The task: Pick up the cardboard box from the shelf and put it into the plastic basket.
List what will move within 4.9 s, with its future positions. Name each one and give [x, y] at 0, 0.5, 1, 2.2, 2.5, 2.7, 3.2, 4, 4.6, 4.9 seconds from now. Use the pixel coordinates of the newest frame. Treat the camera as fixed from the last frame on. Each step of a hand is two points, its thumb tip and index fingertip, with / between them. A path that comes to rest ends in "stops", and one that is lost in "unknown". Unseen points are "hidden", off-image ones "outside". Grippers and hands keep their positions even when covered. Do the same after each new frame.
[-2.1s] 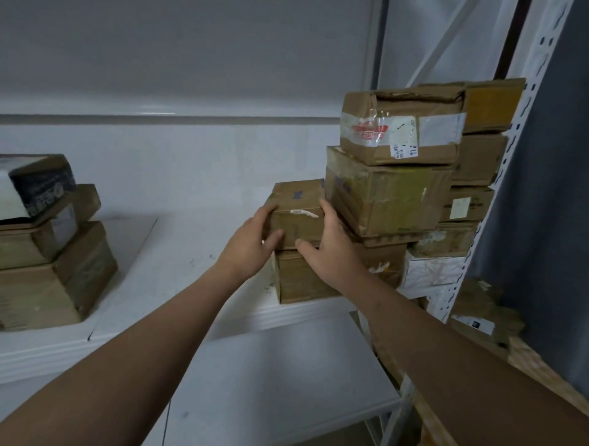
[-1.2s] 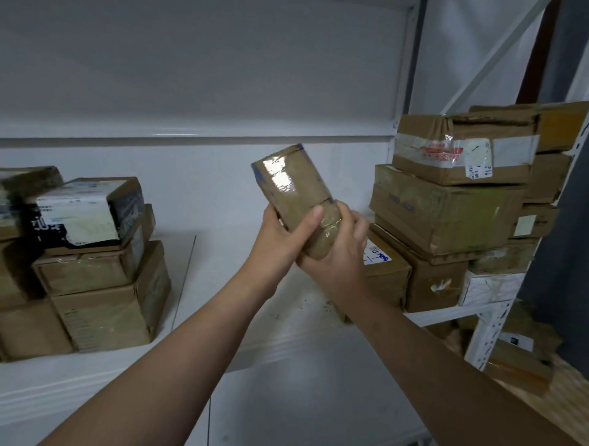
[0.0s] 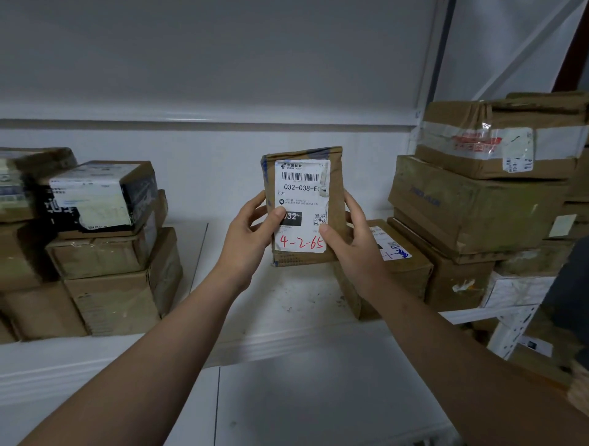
small cardboard box with red handwriting: [304, 206] [261, 242] [206, 290] [199, 283] stops
cardboard box with blue handwriting and 150 label: [394, 267] [394, 267] [394, 267] [394, 267] [386, 268] [384, 269] [361, 279] [365, 289] [364, 278] [366, 286]
left hand: [280, 207]/[270, 190] [253, 298]/[238, 246] [177, 325]/[188, 298] [334, 303]/[331, 270] [378, 282]/[384, 251] [365, 284]/[368, 255] [341, 277]/[340, 284] [337, 299]/[323, 282] [322, 295]/[314, 264] [327, 304]/[314, 273]
right hand: [320, 226]/[335, 189] [274, 254]/[296, 221] [220, 315]/[220, 282] [377, 288]/[378, 271] [416, 300]/[419, 272] [409, 298]/[414, 265] [380, 278]/[388, 272] [386, 303]/[389, 276] [390, 287]/[395, 252] [396, 295]/[401, 261]

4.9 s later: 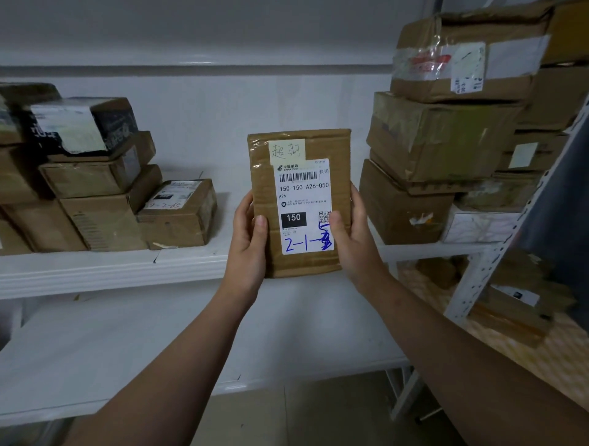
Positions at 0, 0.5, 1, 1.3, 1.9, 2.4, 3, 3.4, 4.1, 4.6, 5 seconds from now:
cardboard box with blue handwriting and 150 label: [301, 202] [310, 292] outside outside hidden hidden outside outside hidden hidden hidden
left hand: [265, 216]/[258, 192] [288, 310]/[271, 262] outside outside unknown
right hand: [332, 213]/[344, 185] [344, 311]/[367, 279] outside outside unknown

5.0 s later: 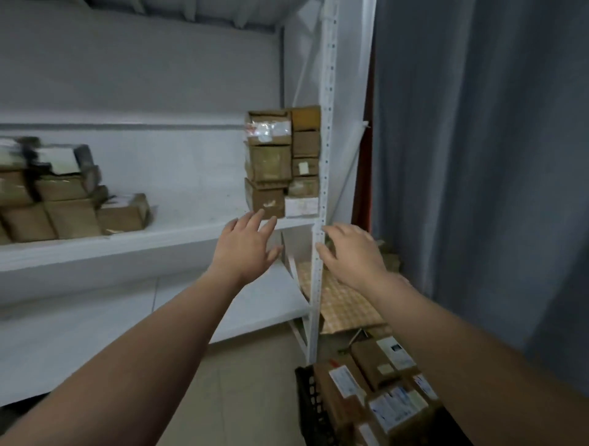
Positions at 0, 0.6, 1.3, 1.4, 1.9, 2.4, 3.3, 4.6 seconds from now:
crumpled cardboard box with white and red tape: [269, 128] [269, 128] [269, 127] [270, 128] [259, 116] [232, 87] [201, 86] [164, 202]
left hand: [282, 241]/[274, 211] [211, 169]/[208, 145] [258, 115]/[249, 97] [260, 115]/[254, 104] [244, 104]/[240, 107] [215, 101]/[207, 91] [183, 102]/[174, 88] [145, 214]/[141, 195]
right hand: [317, 240]/[321, 224] [258, 166]/[263, 152] [283, 112]/[291, 110] [286, 113]/[291, 115] [272, 103]/[279, 110] [245, 96]/[255, 90] [214, 103]/[228, 84] [178, 202]/[178, 192]

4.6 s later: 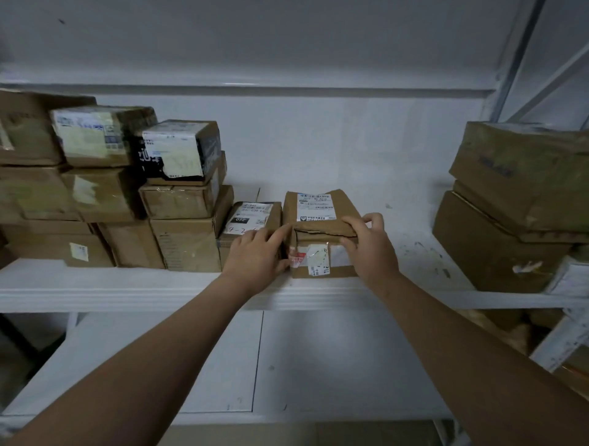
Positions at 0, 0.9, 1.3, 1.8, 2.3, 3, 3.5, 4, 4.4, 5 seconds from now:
long cardboard box with yellow tape: [525, 177] [525, 177] [525, 177] [555, 178] [554, 133] [460, 126] [383, 114] [390, 112] [407, 162] [410, 166]
left hand: [290, 256]/[286, 218] [447, 224]/[444, 189] [570, 198]/[562, 149] outside/[573, 139] [570, 155]/[570, 154] [458, 172]/[432, 126] [308, 174]/[292, 136] [240, 115]/[242, 102] [362, 132]/[302, 82] [383, 160]/[320, 82]
right hand: [344, 237]/[344, 217] [535, 201]/[523, 187] outside outside outside [532, 152]/[566, 139] [459, 107]/[499, 73] [519, 86]/outside [492, 195]/[562, 141] [498, 212]/outside

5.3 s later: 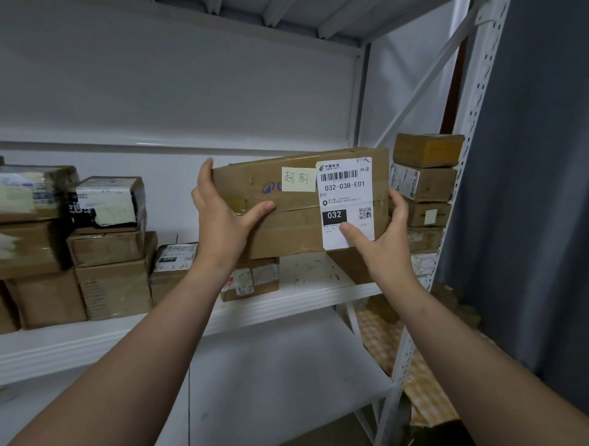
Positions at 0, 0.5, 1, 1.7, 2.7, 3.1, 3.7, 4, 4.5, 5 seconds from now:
long cardboard box with yellow tape: [300, 204] [390, 275] outside hidden hidden outside outside outside hidden hidden
left hand: [271, 200]/[212, 158] [347, 272]/[302, 221] outside outside unknown
right hand: [341, 225]/[385, 187] [435, 298]/[484, 275] outside unknown

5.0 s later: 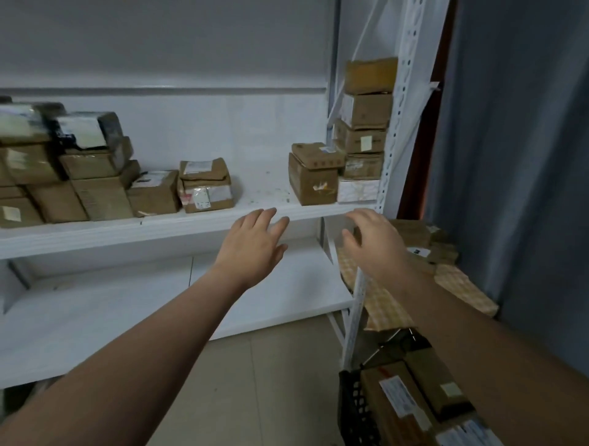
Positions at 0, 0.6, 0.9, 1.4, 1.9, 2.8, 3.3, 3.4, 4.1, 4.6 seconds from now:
flat cardboard box with phone drawing: [318, 154] [318, 154] [315, 151] [287, 122] [268, 118] [261, 127] [209, 150] [191, 149] [148, 167] [142, 164]
left hand: [284, 244]/[281, 215] [320, 175]/[319, 149] [310, 171]/[317, 155] [270, 151]/[267, 140] [239, 126]/[233, 107] [236, 129]/[232, 121] [206, 180]/[212, 161] [195, 177]/[200, 160] [159, 192]/[168, 181] [180, 177]/[179, 173]
right hand: [346, 227]/[346, 212] [335, 175]/[336, 160] [331, 168]/[332, 152] [293, 137]/[299, 131] [297, 122]/[310, 118] [295, 111]/[294, 112] [223, 135]/[242, 134] [208, 135]/[222, 134] [193, 182]/[206, 172] [203, 175]/[213, 165]

